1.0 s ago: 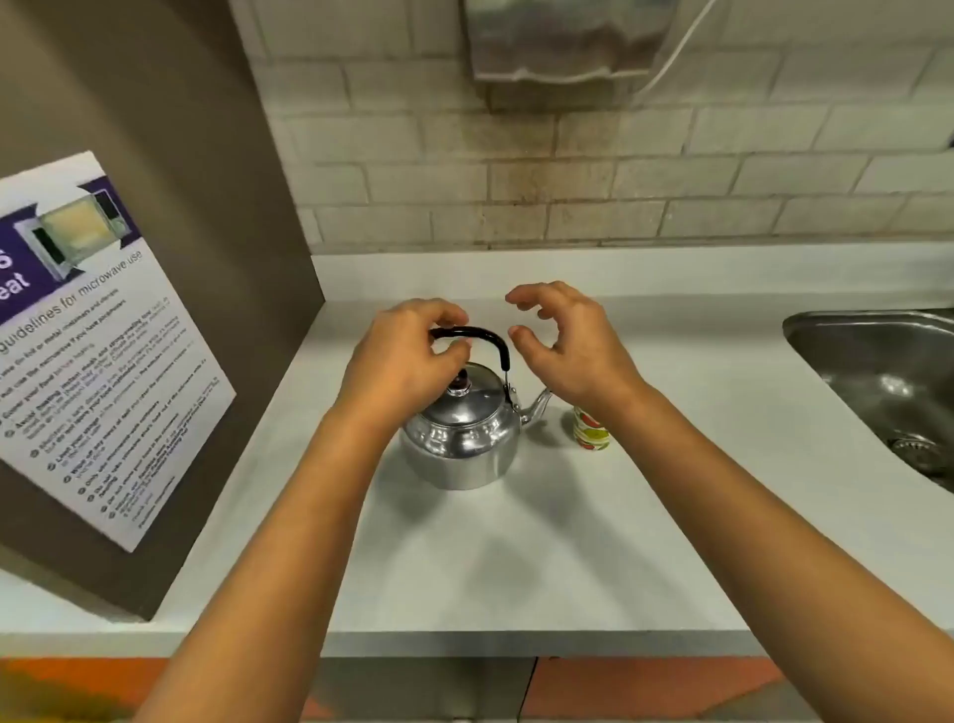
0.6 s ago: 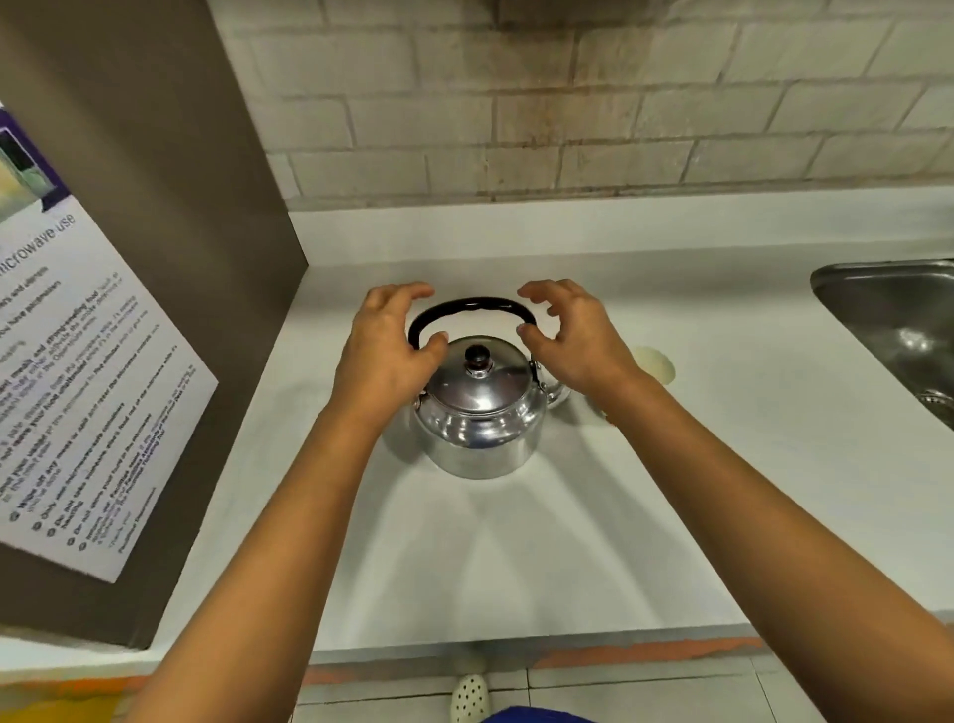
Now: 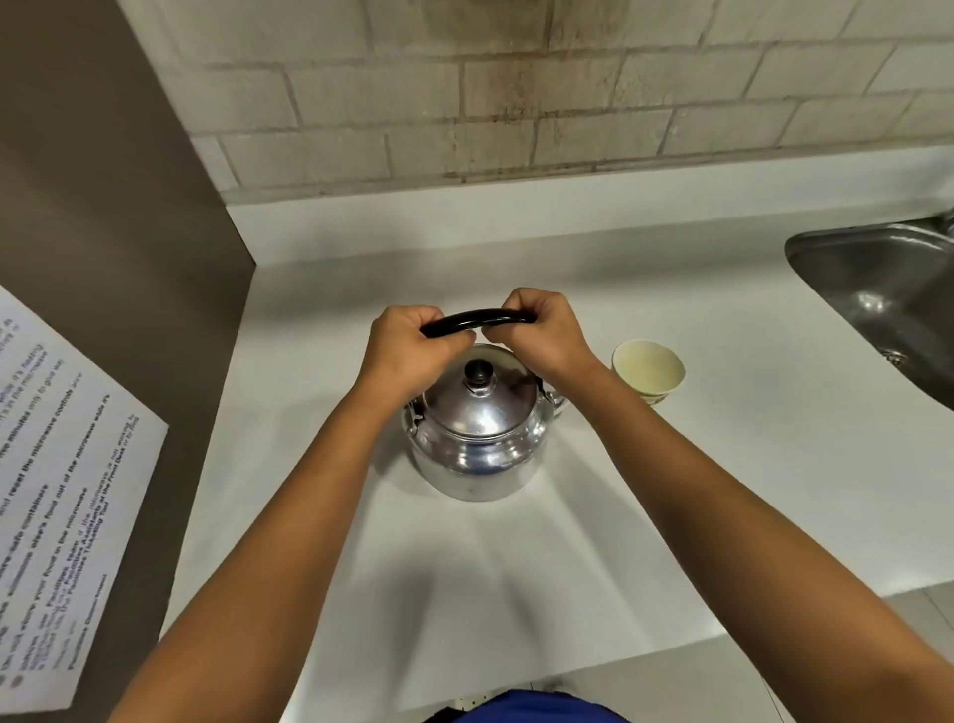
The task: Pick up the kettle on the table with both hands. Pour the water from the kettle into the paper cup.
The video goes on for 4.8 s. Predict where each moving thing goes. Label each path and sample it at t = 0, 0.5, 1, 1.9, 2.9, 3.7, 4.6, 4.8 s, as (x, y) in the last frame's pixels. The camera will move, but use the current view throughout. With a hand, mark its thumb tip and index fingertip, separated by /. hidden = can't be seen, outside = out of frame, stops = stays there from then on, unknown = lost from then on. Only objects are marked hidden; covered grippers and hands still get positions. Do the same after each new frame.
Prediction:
silver kettle with black handle: (479, 419) (479, 380) (516, 373) (545, 355) (542, 337) (532, 330) stops
left hand: (467, 337)/(449, 351) (471, 288)/(460, 299) (519, 280)/(528, 289) (589, 271)/(596, 277) (618, 254)/(631, 253) (621, 249)/(625, 246) (630, 248)/(639, 246) (631, 246)/(639, 243)
right hand: (488, 333)/(502, 332) (499, 287)/(508, 248) (540, 387)/(574, 350) (562, 378)/(576, 355) (557, 366)/(555, 353) stops

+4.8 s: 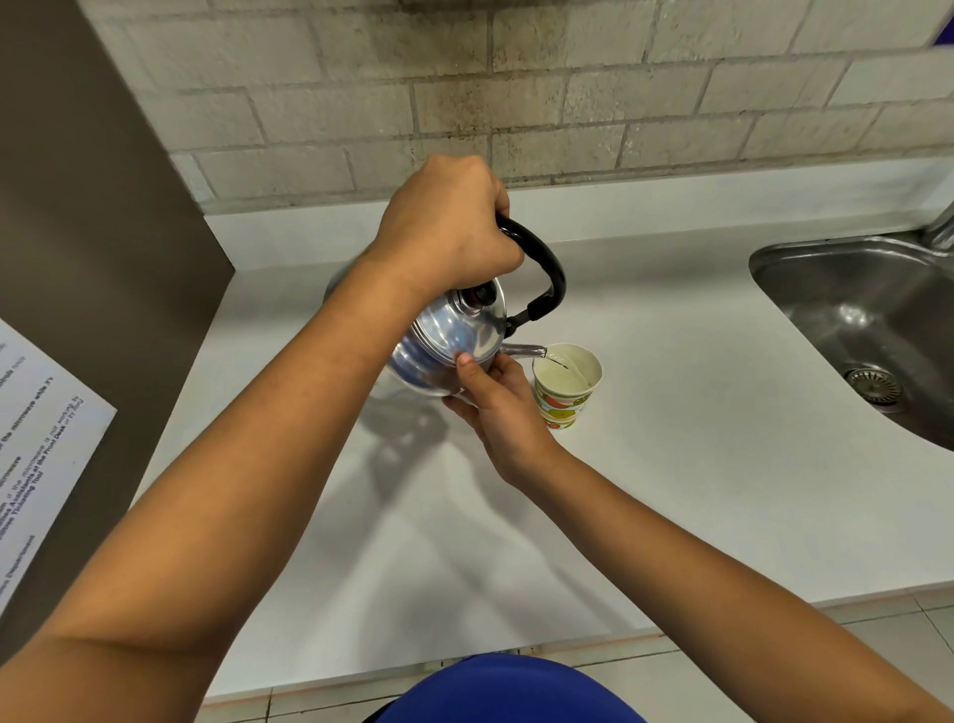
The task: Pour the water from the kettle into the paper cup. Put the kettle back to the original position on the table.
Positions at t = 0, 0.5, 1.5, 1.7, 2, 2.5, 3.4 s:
silver kettle with black handle: (432, 325) (431, 325) (423, 339) (418, 342) (416, 355) (399, 403) (392, 411)
left hand: (501, 250)/(503, 247) (501, 250)/(503, 247) (459, 253)/(453, 254) (430, 252)/(419, 254) (413, 265)/(400, 268) (381, 322)/(369, 324) (371, 342)/(359, 344)
right hand: (455, 358)/(465, 349) (455, 356)/(465, 347) (446, 367)/(471, 354) (460, 353)/(502, 332) (470, 241)/(478, 205) (410, 296)/(393, 293) (391, 312)/(378, 313)

